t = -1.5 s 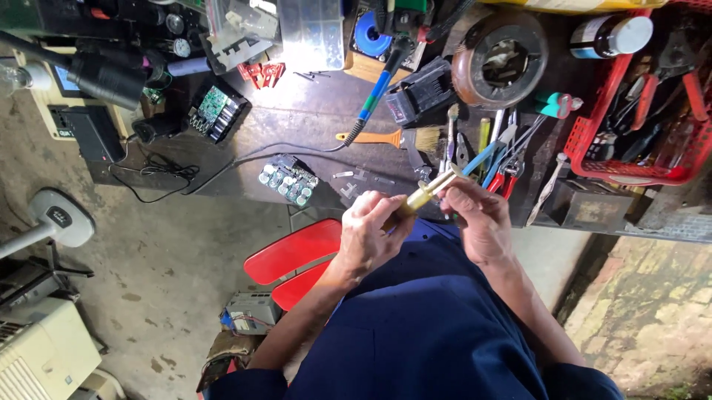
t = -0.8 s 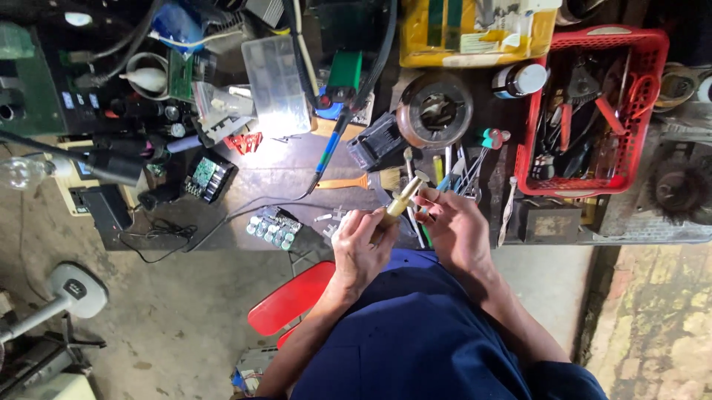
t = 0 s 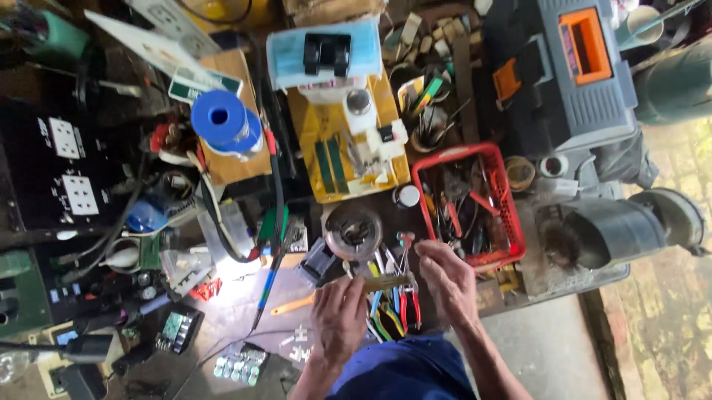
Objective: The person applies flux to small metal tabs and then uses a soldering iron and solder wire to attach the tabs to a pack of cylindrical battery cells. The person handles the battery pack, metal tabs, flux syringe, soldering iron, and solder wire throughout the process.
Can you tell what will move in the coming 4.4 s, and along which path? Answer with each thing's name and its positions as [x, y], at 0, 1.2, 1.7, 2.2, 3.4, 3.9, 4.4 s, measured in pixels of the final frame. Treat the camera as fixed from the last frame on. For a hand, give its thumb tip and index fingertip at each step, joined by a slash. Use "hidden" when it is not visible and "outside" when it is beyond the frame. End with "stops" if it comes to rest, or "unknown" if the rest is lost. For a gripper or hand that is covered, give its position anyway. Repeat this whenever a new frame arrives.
yellow flux syringe: [384, 283] outside hidden hidden hidden hidden hidden
right hand: [425, 263]/[416, 251] outside unknown

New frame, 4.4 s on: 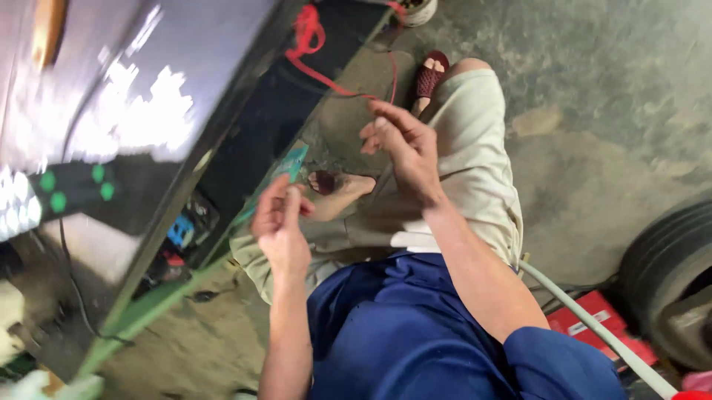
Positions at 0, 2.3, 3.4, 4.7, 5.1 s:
blue and green soldering iron: outside outside outside [256, 105] [83, 196]
left hand: [292, 191]/[286, 177] [79, 265]/[17, 282] [77, 315]/outside outside outside
right hand: [380, 122]/[373, 105] [389, 79]/[403, 88] outside [315, 177]/[264, 176] [114, 296]/[80, 278]

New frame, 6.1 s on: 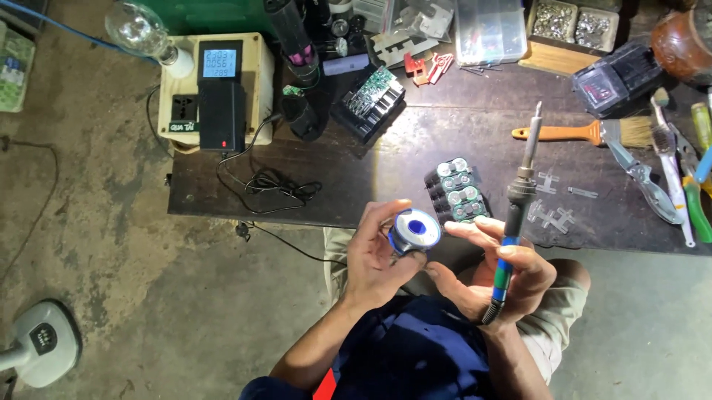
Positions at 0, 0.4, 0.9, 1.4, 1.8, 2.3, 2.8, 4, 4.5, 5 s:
blue and green soldering iron: [516, 211] [516, 211] [514, 208] [525, 233] [584, 227] [590, 242] [595, 245] [580, 250] [555, 269] [548, 261]
blue solder wire spool: [414, 232] [410, 238] [420, 243] [410, 266] [357, 199] [286, 55] [314, 87] [423, 264] [427, 220] [432, 216]
left hand: [417, 258]/[409, 206] [430, 260]/[405, 220] [427, 256]/[415, 236] [429, 274]/[423, 244] [362, 168]/[365, 151] outside [314, 13]/outside [446, 244]/[449, 248] [451, 206]/[449, 207] [460, 203]/[451, 210]
right hand: [430, 269]/[502, 254] [452, 256]/[505, 251] [442, 264]/[507, 247] [469, 278]/[504, 280] [503, 267]/[553, 266] [488, 288]/[566, 277] [513, 287]/[575, 280] [602, 313]/[560, 284] [555, 275]/[557, 266] [543, 264]/[550, 258]

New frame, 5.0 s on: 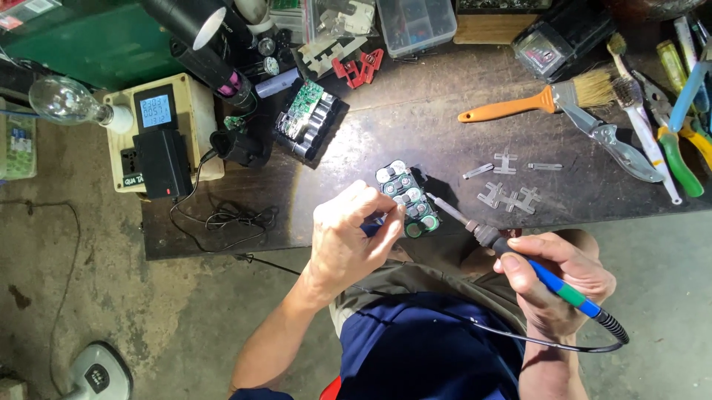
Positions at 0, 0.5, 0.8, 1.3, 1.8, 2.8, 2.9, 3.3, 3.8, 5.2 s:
blue and green soldering iron: [506, 249] [485, 224] stops
blue solder wire spool: [375, 224] [358, 200] [358, 200] [360, 198] [362, 197] [355, 207] [355, 207] [358, 201] [367, 200] [366, 200]
left hand: [400, 206]/[392, 214] [382, 179]/[378, 191] [384, 177]/[378, 189] [382, 177]/[379, 189] [379, 182]/[380, 192] [373, 182]/[370, 194] [373, 182]/[371, 193] [377, 182]/[375, 188] [382, 184]/[379, 191] [381, 184]/[380, 191]
right hand: [505, 251]/[514, 244] [480, 219]/[488, 215] [479, 225]/[485, 218] [476, 227]/[484, 221] [476, 224]/[482, 220] stops

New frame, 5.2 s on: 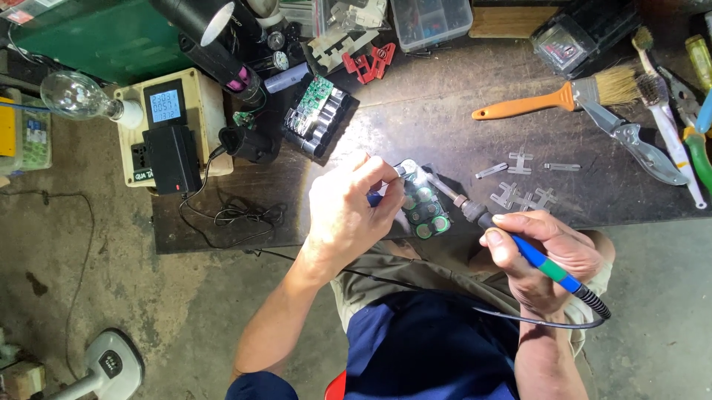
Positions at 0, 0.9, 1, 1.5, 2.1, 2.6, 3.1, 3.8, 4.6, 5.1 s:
blue and green soldering iron: [493, 226] [492, 227] [492, 227] [501, 227] [519, 207] [520, 212] [515, 211] [516, 213] [495, 237] [496, 237]
blue solder wire spool: [375, 198] [376, 195] [376, 195] [363, 192] [352, 185] [336, 175] stops
battery pack with green cells: [422, 200] [422, 200] [422, 200] [422, 200] [422, 200] [402, 211] [398, 211] [403, 213] [419, 208] [421, 208]
left hand: [391, 183]/[390, 190] [391, 181]/[392, 187] [391, 182]/[393, 187] [386, 172]/[385, 177] [377, 191]/[379, 149] [423, 250]/[386, 167] [409, 251]/[376, 177] [414, 249]/[378, 176] [431, 243]/[392, 171] [431, 243]/[392, 171]
right hand: [493, 223]/[499, 220] [490, 227]/[496, 222] [491, 227]/[497, 221] [501, 230]/[508, 223] [522, 217]/[531, 213] [525, 227]/[536, 220] [519, 224]/[529, 211] [523, 227]/[534, 210] [498, 245]/[506, 233] [504, 248]/[512, 234]

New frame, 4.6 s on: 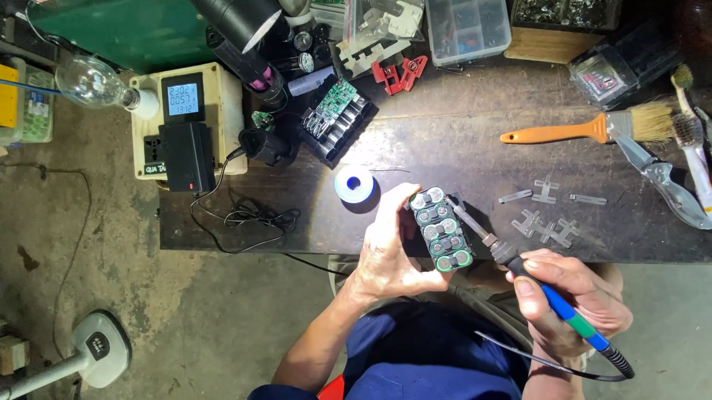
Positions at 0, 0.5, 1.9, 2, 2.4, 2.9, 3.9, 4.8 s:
blue and green soldering iron: [518, 267] [520, 267] [564, 255] [561, 253] [563, 253] [652, 289] [619, 289] [619, 307]
battery pack with green cells: [442, 229] [444, 229] [384, 258] [394, 262] [428, 238] [443, 221] stops
H-shaped metal tab: [545, 231] [545, 231] [545, 231] [545, 231] [545, 231] [545, 231] [537, 252] [522, 295]
left hand: [451, 267]/[417, 188] [451, 267]/[418, 189] [361, 299]/[382, 209] [369, 279]/[383, 213] [444, 272]/[399, 198] [467, 268]/[400, 192] [544, 266]/[556, 249] [527, 306]/[529, 287]
right hand: [521, 276]/[530, 264] [528, 280]/[536, 265] [570, 268]/[578, 254] [569, 267]/[579, 252] [578, 271]/[579, 257] [641, 319]/[643, 304] [581, 299]/[609, 296] [579, 313]/[613, 318]

